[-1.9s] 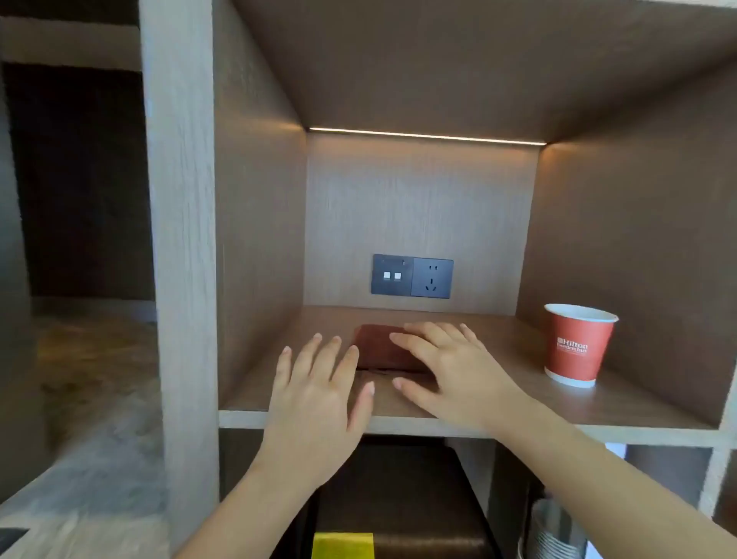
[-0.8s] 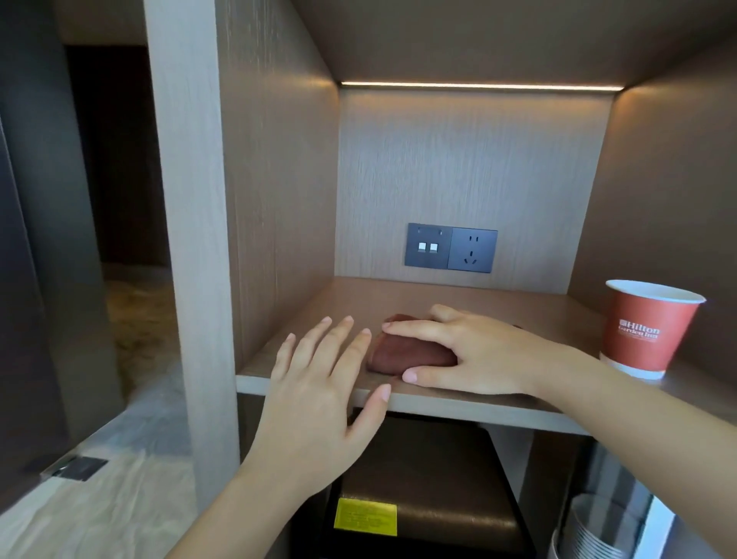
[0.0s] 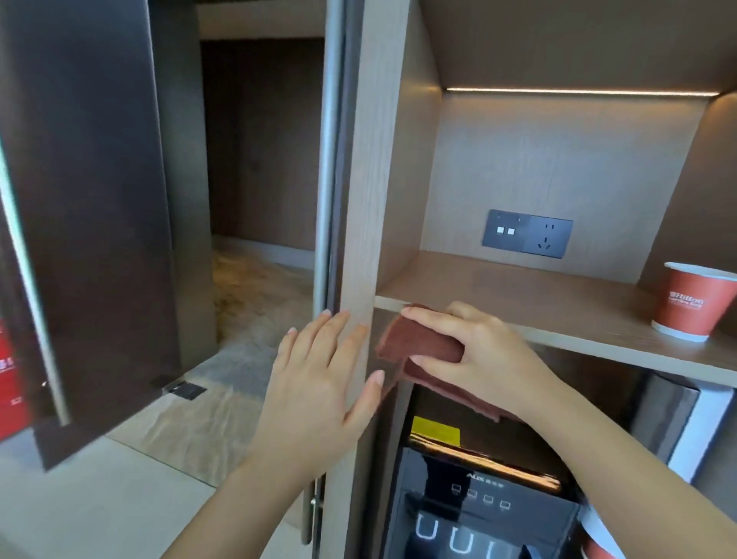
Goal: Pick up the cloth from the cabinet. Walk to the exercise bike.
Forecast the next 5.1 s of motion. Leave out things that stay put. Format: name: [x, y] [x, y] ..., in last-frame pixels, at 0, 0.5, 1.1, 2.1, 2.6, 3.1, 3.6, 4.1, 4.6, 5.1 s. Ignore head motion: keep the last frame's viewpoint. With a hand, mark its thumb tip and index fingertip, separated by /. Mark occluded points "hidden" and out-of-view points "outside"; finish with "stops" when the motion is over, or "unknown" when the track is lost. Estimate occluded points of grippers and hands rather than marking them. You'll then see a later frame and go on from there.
reddish-brown cloth: [428, 348] outside hidden hidden hidden hidden hidden hidden hidden hidden
left hand: [375, 370]/[362, 333] outside unknown
right hand: [409, 351]/[396, 296] outside unknown

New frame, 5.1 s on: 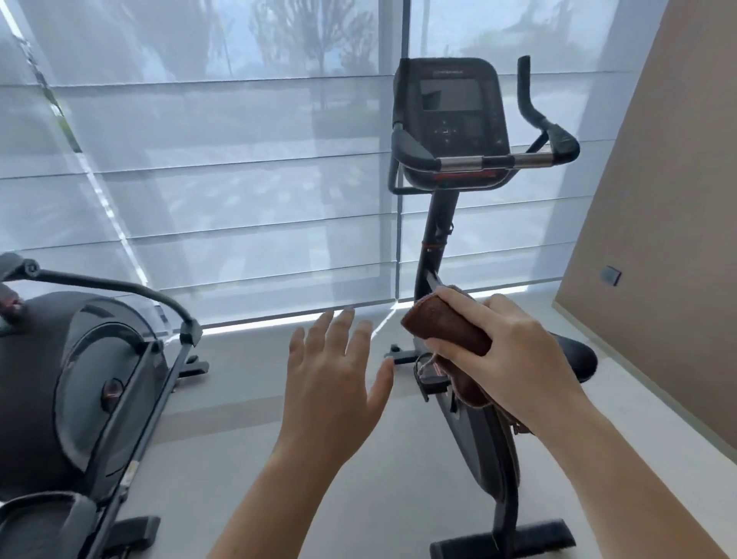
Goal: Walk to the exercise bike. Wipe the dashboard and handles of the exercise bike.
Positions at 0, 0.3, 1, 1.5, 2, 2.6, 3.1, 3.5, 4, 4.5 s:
reddish-brown cloth: [453, 333] [406, 252] [394, 160] [370, 105] [394, 82] [400, 72] [396, 84] [393, 97] [391, 103] [394, 97]
left hand: [386, 359]/[364, 329] [359, 271]/[351, 259] [370, 174]/[365, 165] [358, 128]/[357, 117] [367, 105]/[369, 101] [385, 93]/[390, 88] [391, 103]/[400, 87] [400, 96]/[403, 71] [397, 87]/[406, 68] [396, 87]/[405, 70]
right hand: [428, 342]/[435, 284] [388, 260]/[396, 224] [384, 161]/[392, 147] [361, 105]/[370, 89] [389, 79]/[399, 58] [395, 68]/[407, 50] [394, 82]/[398, 64] [395, 100]/[394, 80] [386, 110]/[395, 95] [390, 103]/[396, 86]

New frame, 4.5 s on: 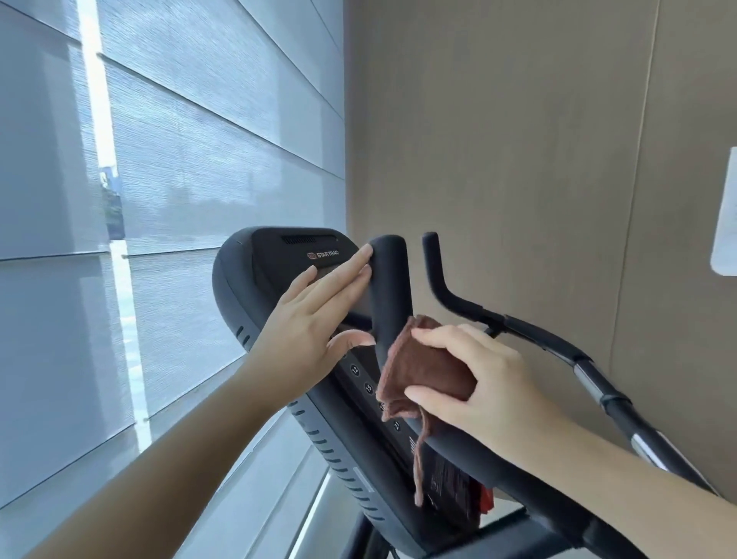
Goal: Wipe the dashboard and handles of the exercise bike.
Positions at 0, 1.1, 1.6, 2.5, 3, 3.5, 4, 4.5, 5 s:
reddish-brown cloth: [424, 371] [377, 284] [383, 290] [405, 279] [426, 290] [450, 398] [465, 432] [623, 522] outside
left hand: [377, 330]/[365, 270] [318, 337]/[310, 335] [312, 335]/[308, 337] [374, 311]/[367, 249] [381, 326]/[374, 267] [391, 376]/[393, 324] [391, 376]/[395, 325] [456, 464]/[450, 410] [506, 484]/[478, 430]
right hand: [402, 395]/[406, 331] [361, 285]/[377, 247] [365, 292]/[386, 253] [379, 270]/[390, 243] [398, 291]/[412, 271] [418, 410]/[419, 376] [442, 451]/[437, 389] [591, 544]/[575, 468] outside/[648, 514]

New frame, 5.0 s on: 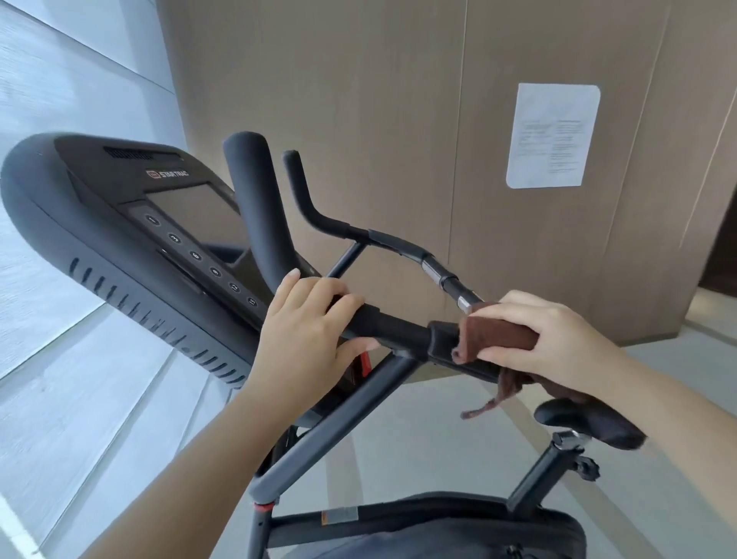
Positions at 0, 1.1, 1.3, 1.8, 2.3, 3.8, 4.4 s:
reddish-brown cloth: [497, 341] [482, 328] [396, 311] [438, 318] [482, 317] [504, 323] [530, 332]
left hand: [376, 336]/[353, 306] [382, 327]/[359, 303] [378, 331]/[358, 304] [377, 332]/[357, 302] [405, 332]/[371, 306] [451, 344]/[415, 329] [456, 372]/[430, 324]
right hand: [476, 357]/[461, 326] [464, 345]/[448, 322] [376, 325]/[367, 299] [419, 332]/[407, 306] [465, 327]/[450, 296] [499, 343]/[477, 324] [539, 348]/[503, 333]

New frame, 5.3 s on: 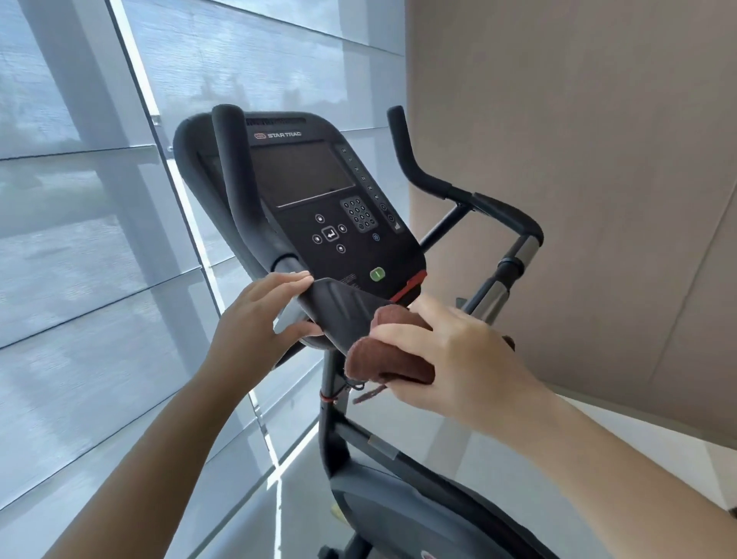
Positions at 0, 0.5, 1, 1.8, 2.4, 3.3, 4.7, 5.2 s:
reddish-brown cloth: [388, 353] [483, 288] [489, 280] [471, 290] [488, 294] [483, 287] [477, 317] [465, 308]
left hand: [315, 329]/[311, 281] [455, 344]/[436, 312] [473, 350]/[442, 336] [472, 346]/[443, 332] [468, 343]/[442, 328] [468, 340]/[444, 329] [463, 337]/[444, 331] [470, 341]/[448, 331]
right hand: [387, 381]/[372, 339] [469, 291]/[480, 270] [477, 280]/[481, 272] [471, 297]/[452, 276] [455, 292]/[441, 303] [496, 281]/[482, 268] [488, 323]/[476, 304] [473, 298]/[453, 294]

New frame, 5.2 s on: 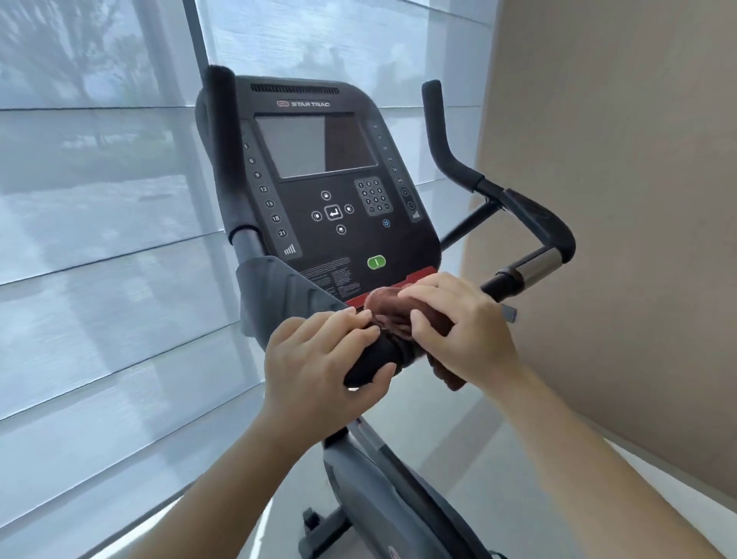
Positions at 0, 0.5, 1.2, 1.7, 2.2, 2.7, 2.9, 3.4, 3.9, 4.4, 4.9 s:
reddish-brown cloth: [409, 313] [450, 290] [476, 278] [507, 257] [531, 248] [510, 260] [541, 244] [551, 256] [540, 263] [527, 264] [542, 258]
left hand: [391, 351]/[374, 334] [384, 348]/[372, 330] [468, 308]/[459, 298] [482, 307]/[470, 298] [508, 294]/[498, 287] [512, 293]/[508, 285] [507, 298]/[509, 286] [514, 288]/[514, 283] [515, 284]/[514, 284] [504, 288]/[514, 288] [483, 335]/[502, 299]
right hand: [417, 304]/[404, 295] [447, 284]/[444, 271] [483, 278]/[476, 265] [513, 257]/[506, 247] [530, 241]/[521, 236] [513, 255]/[501, 247] [549, 239]/[540, 230] [549, 259]/[555, 243] [534, 270]/[538, 253] [527, 272]/[524, 255] [517, 249]/[503, 249]

